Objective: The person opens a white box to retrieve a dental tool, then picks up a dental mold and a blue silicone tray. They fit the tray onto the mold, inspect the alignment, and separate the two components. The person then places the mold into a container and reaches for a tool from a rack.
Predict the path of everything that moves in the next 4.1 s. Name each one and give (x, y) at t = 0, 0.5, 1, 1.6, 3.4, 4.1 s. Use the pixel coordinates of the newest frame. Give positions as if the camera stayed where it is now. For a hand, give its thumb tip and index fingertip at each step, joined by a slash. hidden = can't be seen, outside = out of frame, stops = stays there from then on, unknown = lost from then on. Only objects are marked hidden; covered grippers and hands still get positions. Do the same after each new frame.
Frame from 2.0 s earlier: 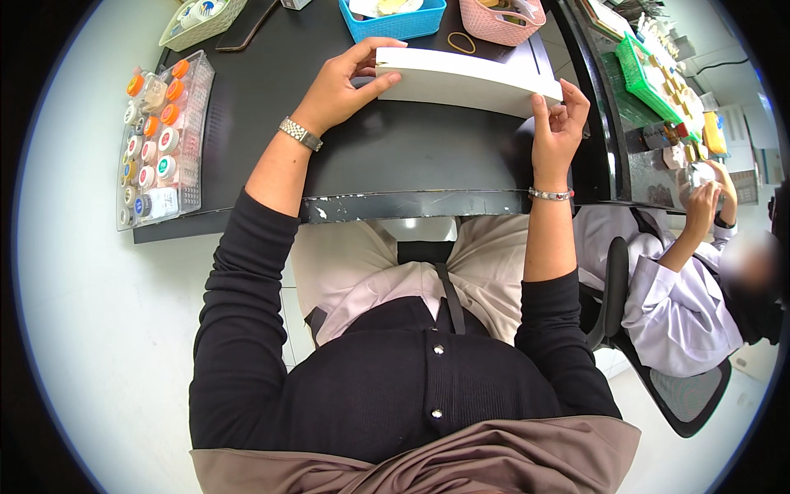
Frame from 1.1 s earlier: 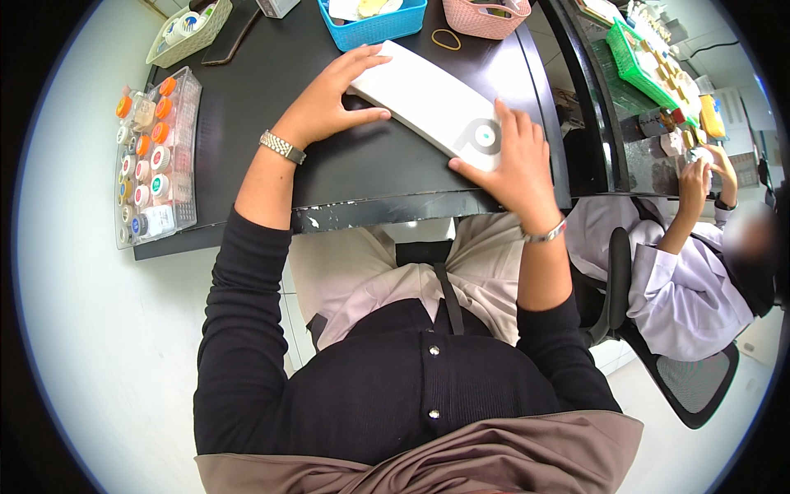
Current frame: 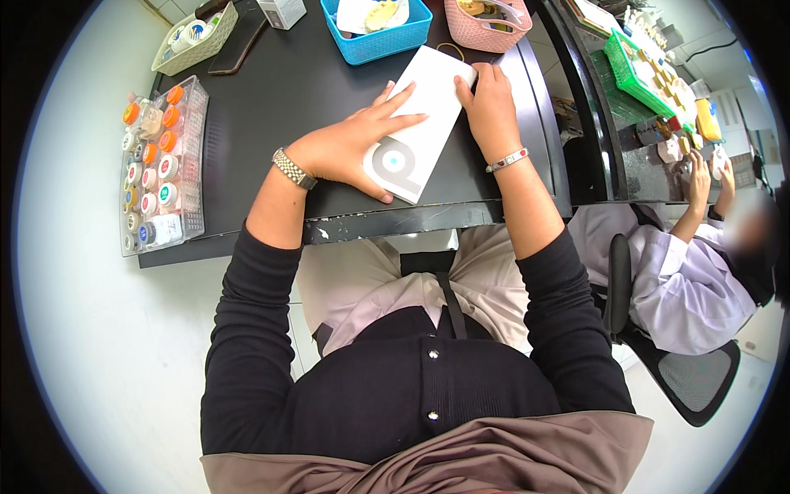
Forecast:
white box with hinged lid: (417, 123) (440, 115) (435, 127) (432, 136) stops
long dark brush handle: hidden hidden (434, 124) (434, 124) (433, 140) hidden
left hand: (382, 197)/(428, 117) (386, 157)/(414, 92) (352, 58)/(360, 59) (340, 62)/(354, 59) (366, 73)/(367, 73) (383, 177)/(378, 171)
right hand: (457, 80)/(476, 69) (521, 67)/(525, 65) (548, 78)/(545, 73) (504, 170)/(510, 156) (393, 163)/(398, 142) (629, 167)/(613, 155)

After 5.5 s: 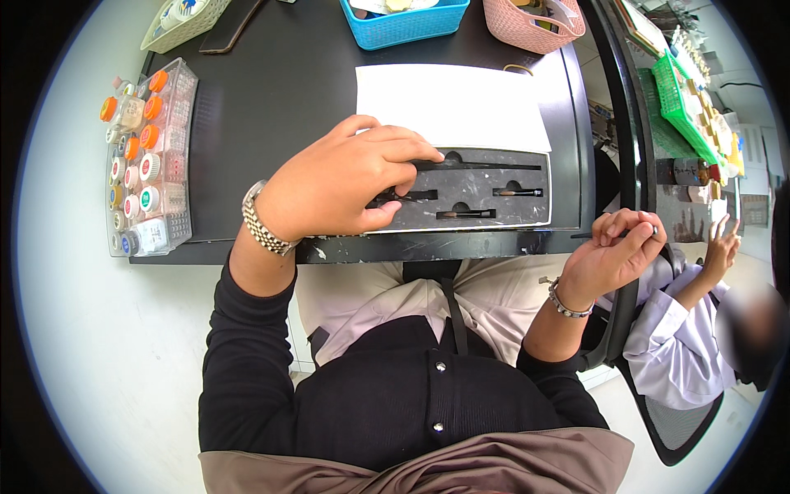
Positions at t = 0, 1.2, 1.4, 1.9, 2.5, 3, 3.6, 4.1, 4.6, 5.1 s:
long dark brush handle: (611, 235) (555, 207) (481, 193) (460, 178) (463, 179) (451, 193) (490, 262) (567, 233) (568, 243) (728, 266)
small black brush tip: (405, 195) (418, 129) (414, 100) (422, 115) (439, 129) (431, 148) (510, 195) (606, 190) (611, 196) (757, 244)
left hand: (392, 199)/(388, 192) (409, 123)/(429, 124) (398, 92)/(423, 96) (413, 110)/(428, 109) (433, 138)/(441, 129) (428, 146)/(435, 139) (356, 67)/(373, 55) (361, 70)/(365, 51) (350, 71)/(359, 54) (350, 68)/(358, 53)
right hand: (653, 225)/(642, 214) (553, 208)/(551, 192) (475, 197)/(477, 187) (446, 181)/(455, 174) (450, 180)/(458, 175) (442, 195)/(448, 185) (496, 240)/(485, 233) (580, 208)/(583, 201) (590, 229)/(584, 203) (766, 257)/(755, 216)

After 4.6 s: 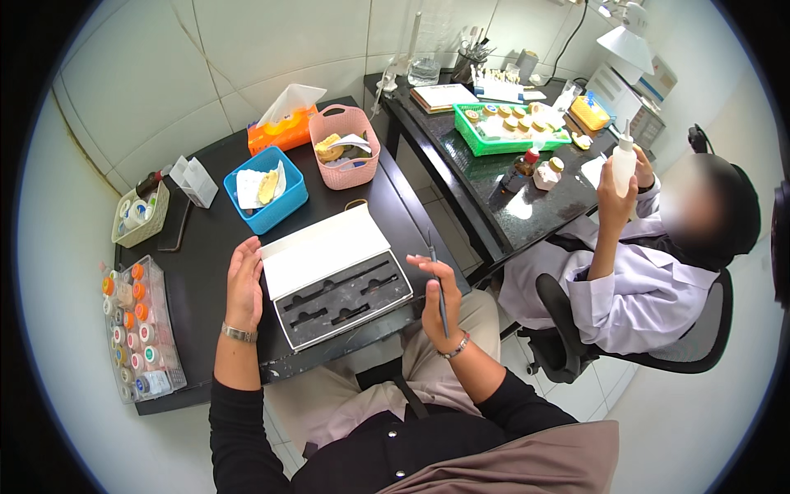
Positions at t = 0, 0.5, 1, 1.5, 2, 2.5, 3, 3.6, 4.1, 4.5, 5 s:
long dark brush handle: (441, 298) (591, 205) (610, 228) (598, 176) (582, 112) hidden hidden (588, 110) (603, 113) (599, 110) (649, 164)
small black brush tip: (432, 248) (575, 166) (589, 191) hidden hidden hidden hidden hidden hidden hidden (617, 139)
left hand: (254, 253)/(256, 239) (254, 251)/(256, 238) (256, 250)/(259, 239) (258, 246)/(262, 237) (267, 244)/(271, 235) (260, 251)/(267, 239) (273, 247)/(274, 237) (265, 258)/(260, 240) (273, 246)/(270, 242) (264, 242)/(264, 242) (261, 242)/(262, 243)
right hand: (431, 278)/(424, 265) (594, 162)/(559, 151) (625, 195)/(586, 183) (597, 149)/(585, 150) (569, 126)/(581, 105) (571, 128)/(579, 110) (587, 127)/(587, 109) (585, 121)/(586, 105) (600, 132)/(601, 107) (592, 110)/(592, 120) (664, 149)/(632, 139)

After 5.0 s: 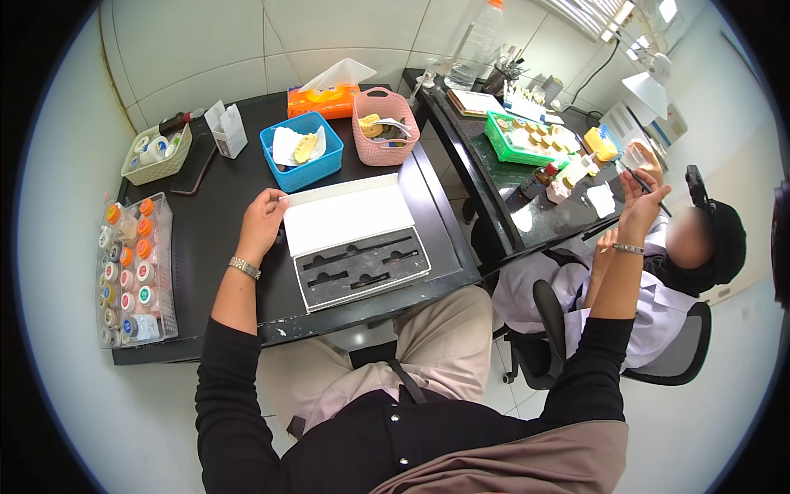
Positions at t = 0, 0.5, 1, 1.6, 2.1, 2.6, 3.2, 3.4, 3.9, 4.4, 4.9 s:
long dark brush handle: (652, 195) (643, 227) (636, 249) (586, 215) (582, 205) (590, 191) (599, 171) (597, 172) (608, 176) (617, 183) (602, 177)
small black brush tip: (627, 169) (617, 205) hidden hidden hidden hidden (571, 186) (568, 187) (577, 187) stops
right hand: (666, 184)/(640, 171) (658, 212)/(636, 211) (656, 234)/(626, 241) (568, 205)/(587, 207) (554, 196)/(574, 198) (605, 204)/(600, 205) (601, 161)/(594, 167) (602, 162)/(593, 167) (612, 167)/(603, 170) (622, 175)/(612, 179) (600, 173)/(594, 176)

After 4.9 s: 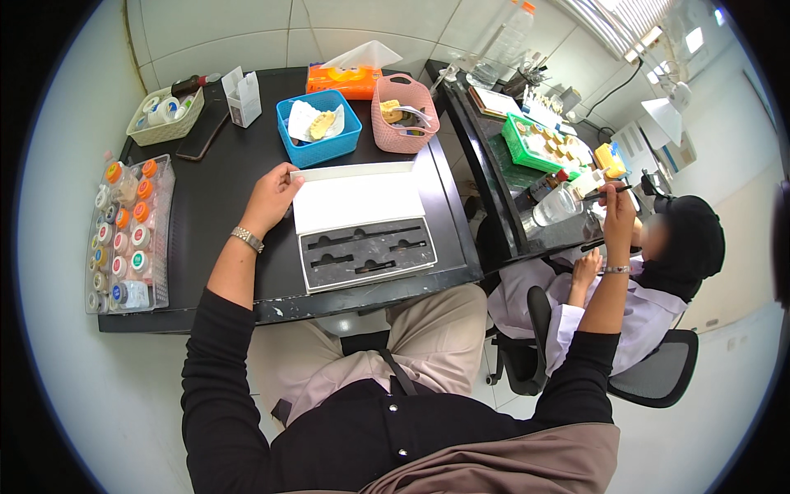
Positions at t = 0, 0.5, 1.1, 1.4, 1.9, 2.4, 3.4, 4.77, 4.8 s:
white box with hinged lid: (364, 230) (359, 229) (362, 229) (360, 224) (366, 256) (310, 231) (291, 235) (211, 220) (211, 220)
long dark brush handle: (611, 191) (603, 189) (654, 225) (573, 239) (525, 264) (524, 274) (480, 299) (406, 219) (403, 203)
small black brush tip: (586, 199) (581, 196) (626, 193) (549, 218) (496, 255) (490, 267) hidden hidden hidden
left hand: (301, 179)/(300, 179) (301, 179)/(299, 179) (302, 173)/(301, 172) (300, 175)/(305, 167) (323, 315)/(323, 264) (282, 277)/(279, 218) (259, 287)/(247, 221) (397, 246)/(400, 223) (400, 237)/(402, 218)
right hand: (609, 187)/(603, 190) (600, 185)/(597, 186) (665, 228)/(654, 215) (585, 246)/(578, 238) (550, 266)/(538, 261) (545, 271)/(533, 271) (507, 275)/(496, 285) (398, 202)/(372, 190) (389, 198)/(364, 185)

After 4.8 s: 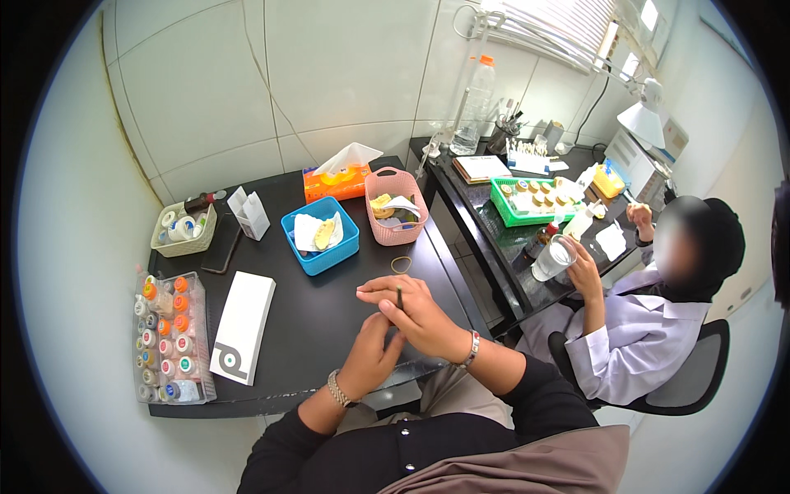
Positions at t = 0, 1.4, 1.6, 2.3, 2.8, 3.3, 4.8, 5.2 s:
long dark brush handle: (400, 304) (406, 306) (404, 305) (407, 306) (410, 306) (412, 305) (344, 275) (284, 274)
flat brown and white palette case: (481, 168) (481, 168) (481, 168) (481, 168) (481, 168) (470, 175) (382, 194) (372, 315)
left hand: (403, 331)/(404, 314) (407, 317)/(411, 330) (405, 316)/(411, 329) (407, 316)/(411, 329) (410, 315)/(415, 329) (412, 315)/(412, 331) (342, 265)/(350, 274) (277, 266)/(286, 269)
right hand: (384, 306)/(363, 295) (469, 174)/(495, 156) (467, 176)/(492, 158) (460, 180)/(482, 161) (483, 187)/(465, 149) (492, 193)/(460, 164) (418, 215)/(385, 157) (407, 328)/(368, 291)

